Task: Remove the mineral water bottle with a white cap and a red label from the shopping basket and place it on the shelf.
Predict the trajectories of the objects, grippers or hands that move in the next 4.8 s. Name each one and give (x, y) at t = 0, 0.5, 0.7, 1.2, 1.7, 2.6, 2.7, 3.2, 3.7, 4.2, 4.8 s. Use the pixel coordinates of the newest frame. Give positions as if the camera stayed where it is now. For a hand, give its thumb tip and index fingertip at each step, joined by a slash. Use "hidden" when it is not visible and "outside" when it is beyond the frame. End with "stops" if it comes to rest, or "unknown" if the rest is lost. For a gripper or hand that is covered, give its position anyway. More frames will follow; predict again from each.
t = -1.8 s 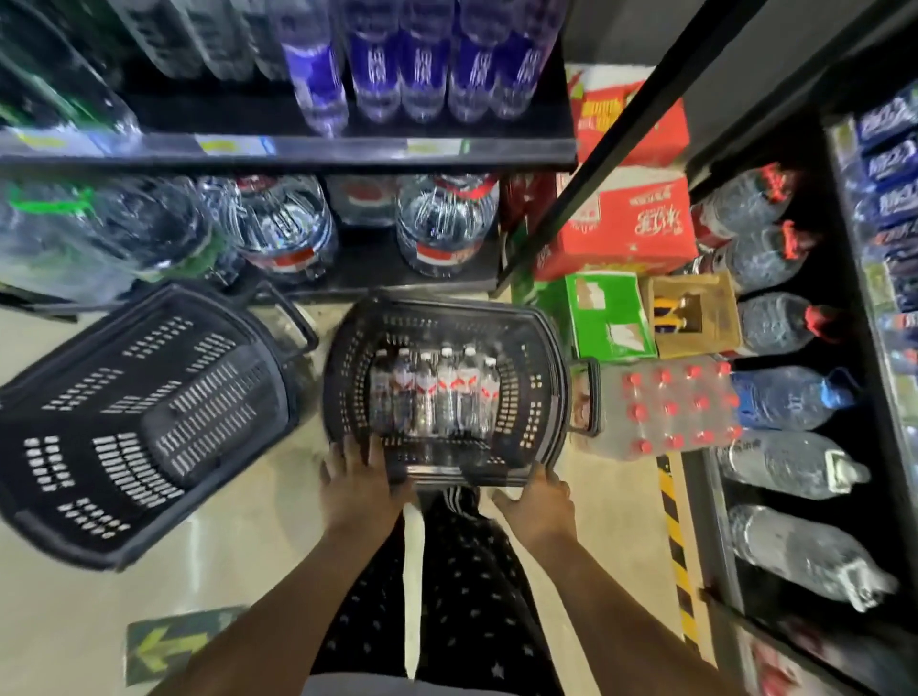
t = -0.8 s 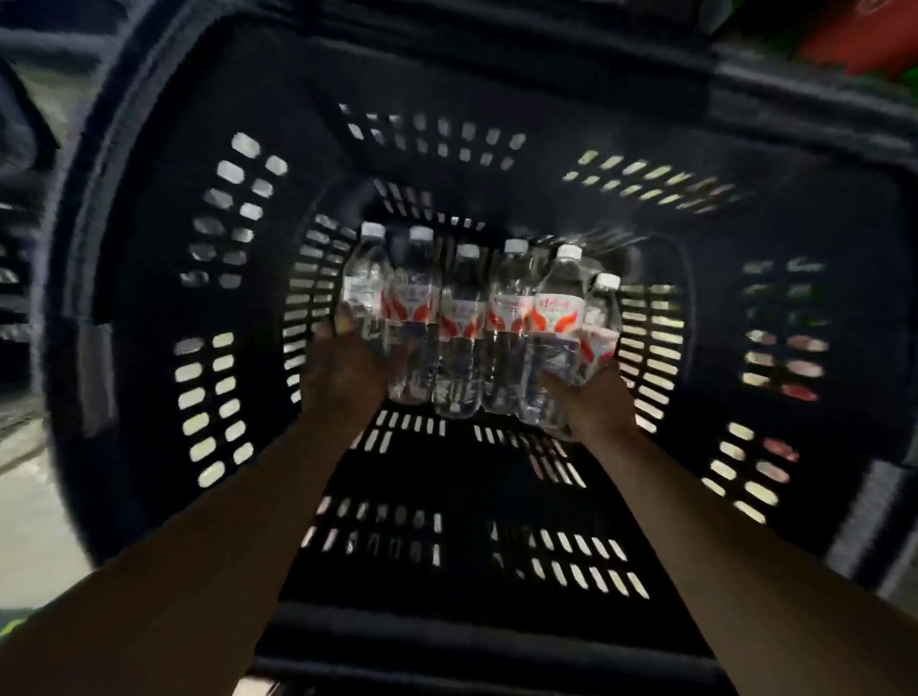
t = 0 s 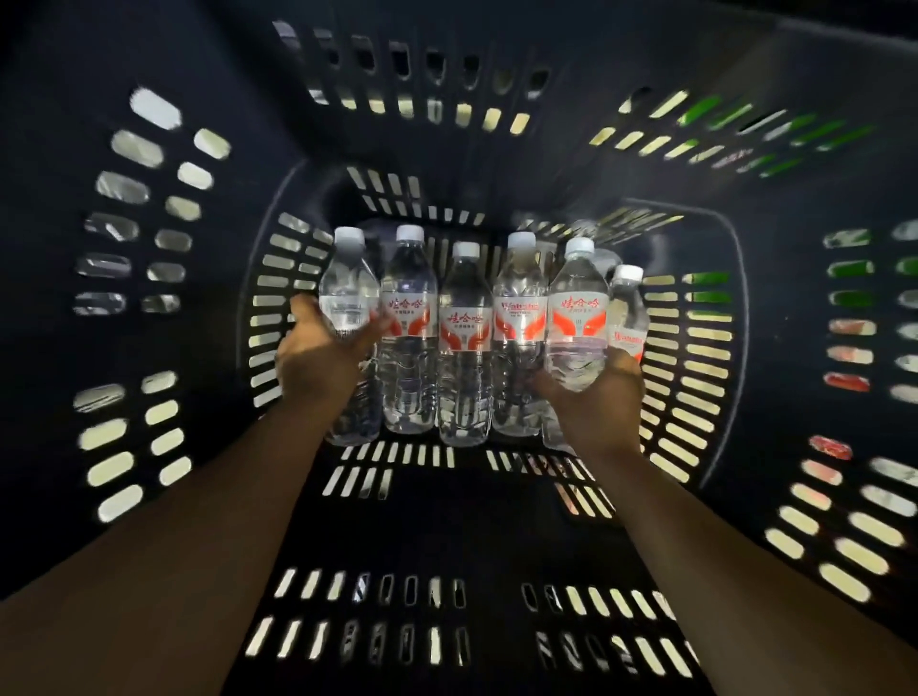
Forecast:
clear water bottle, white cap, red label: (349, 330) (340, 469) hidden hidden hidden hidden hidden hidden hidden hidden hidden
clear water bottle, white cap, red label: (577, 337) (650, 443) hidden hidden hidden hidden hidden hidden hidden hidden hidden
left hand: (389, 313)/(319, 303) (342, 380)/(347, 410) unknown
right hand: (526, 372)/(583, 351) (607, 462)/(604, 432) unknown

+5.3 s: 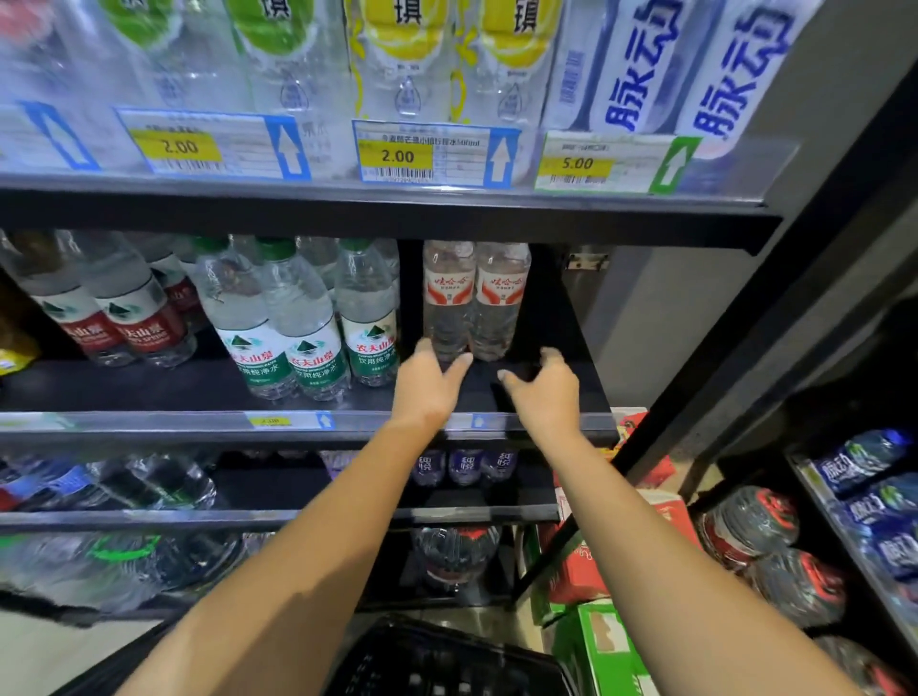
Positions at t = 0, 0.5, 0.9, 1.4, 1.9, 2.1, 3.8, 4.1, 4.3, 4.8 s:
clear water bottle, white cap, red label: hidden hidden outside outside outside outside outside outside outside (428, 436)
clear water bottle, white cap, red label: hidden hidden outside outside outside outside outside outside outside (574, 450)
left hand: (468, 355)/(440, 348) (483, 642)/(424, 567) outside outside outside outside outside outside outside (478, 488)/(410, 438)
right hand: (500, 372)/(544, 351) (508, 647)/(552, 584) outside outside outside outside outside outside outside (530, 489)/(563, 443)

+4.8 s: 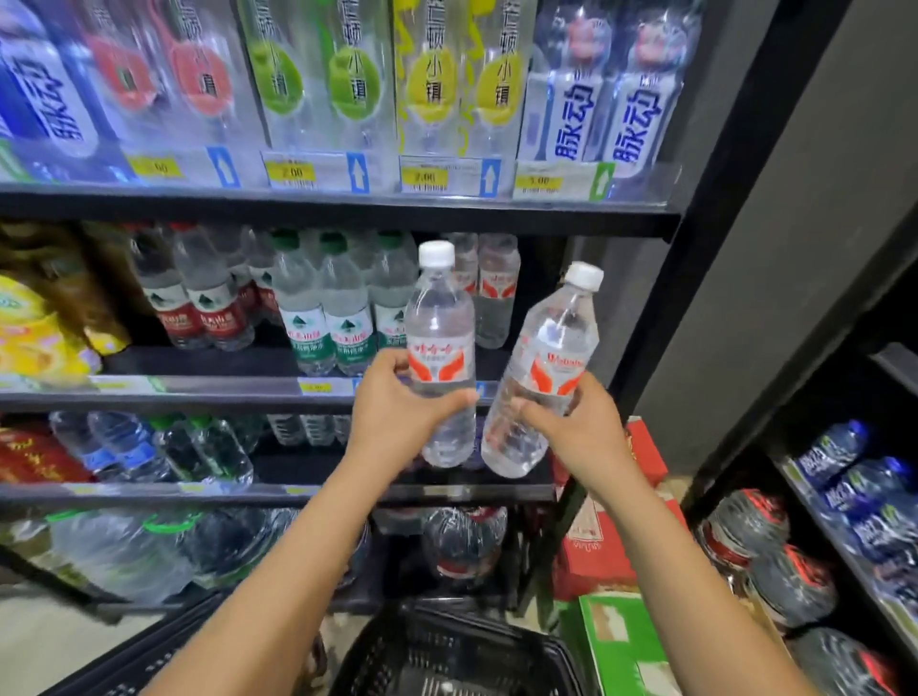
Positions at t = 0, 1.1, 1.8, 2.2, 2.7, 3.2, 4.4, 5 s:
clear water bottle, white cap, red label: (442, 354) (453, 317) (455, 306) stops
clear water bottle, white cap, red label: (542, 370) (501, 321) (501, 310) (497, 299) stops
left hand: (476, 391)/(429, 362) (468, 360)/(439, 324) (464, 337)/(438, 327) (459, 356)/(419, 332) (466, 565)/(422, 515) outside outside outside
right hand: (513, 401)/(538, 374) (481, 358)/(508, 324) (491, 340)/(506, 326) (497, 373)/(535, 340) (520, 583)/(543, 536) outside outside outside

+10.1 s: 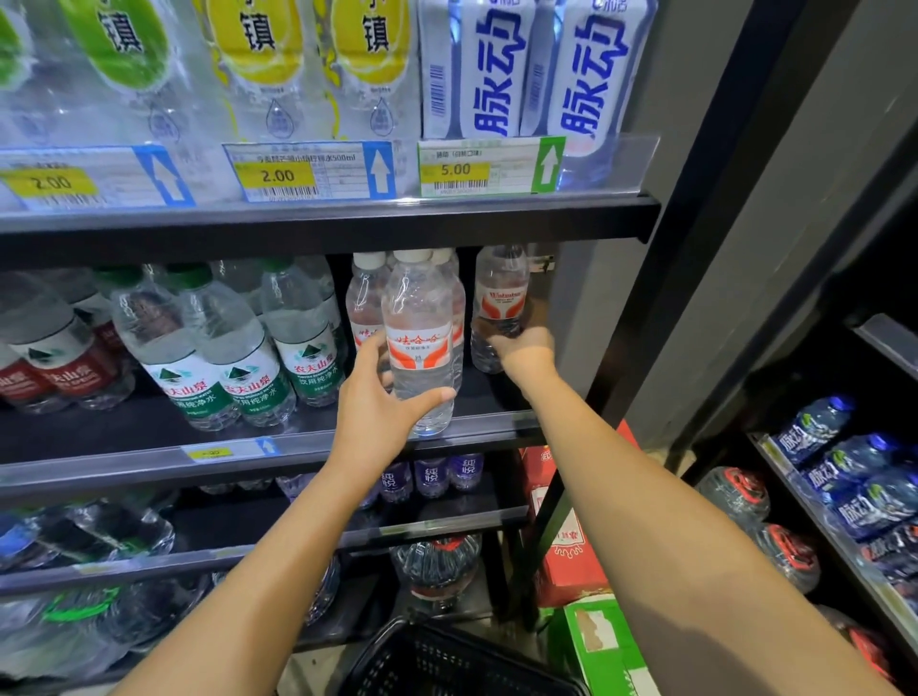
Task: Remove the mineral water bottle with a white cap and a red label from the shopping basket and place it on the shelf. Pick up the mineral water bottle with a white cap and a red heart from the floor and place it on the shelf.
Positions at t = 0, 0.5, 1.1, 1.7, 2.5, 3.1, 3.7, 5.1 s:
clear water bottle, white cap, red label: (367, 313) (367, 313) (367, 313) (381, 335) (386, 332) (386, 323) (386, 323) hidden
clear water bottle, white cap, red label: (419, 344) (482, 351) (502, 344) (502, 337) (501, 320) (497, 316) (497, 316) hidden
clear water bottle, white cap, red label: (499, 304) (481, 274) (481, 274) (481, 274) (481, 274) (481, 274) hidden hidden
left hand: (451, 395)/(409, 341) (495, 417)/(468, 344) (408, 375)/(340, 328) (394, 358)/(362, 344) (393, 358)/(360, 349) (375, 490)/(323, 439) outside unknown
right hand: (483, 327)/(513, 321) (454, 383)/(487, 333) (480, 365)/(504, 330) (476, 378)/(511, 350) (476, 356)/(510, 339) (495, 496)/(543, 444) outside outside

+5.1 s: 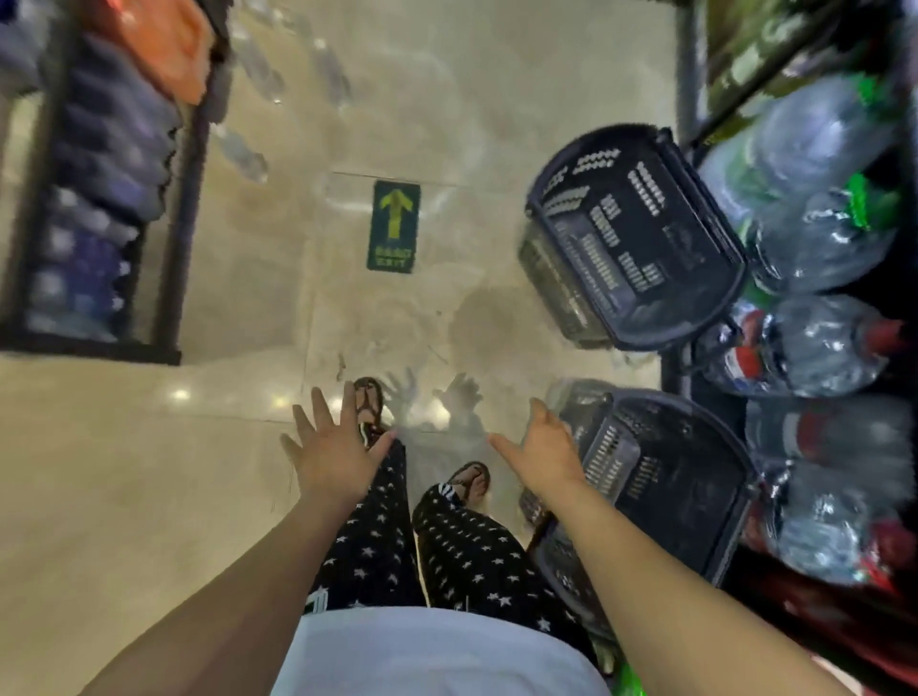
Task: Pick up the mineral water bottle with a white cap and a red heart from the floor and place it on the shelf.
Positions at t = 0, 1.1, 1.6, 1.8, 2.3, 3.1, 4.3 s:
clear water bottle, white cap, red heart logo: (241, 152) (241, 152) (241, 152) (241, 152) (241, 152) (235, 149) outside
clear water bottle, white cap, red heart logo: (331, 73) (331, 73) (331, 73) (331, 73) (331, 73) (326, 74) outside
left hand: (394, 426)/(344, 380) (227, 197)/(164, 161) (235, 116)/(165, 95) (252, 135)/(189, 120) (261, 148)/(213, 149) (252, 143)/(220, 143) outside
right hand: (488, 431)/(533, 399) (315, 151)/(362, 127) (302, 73)/(336, 54) (310, 85)/(341, 68) (321, 105)/(346, 87) (317, 96)/(326, 76) outside

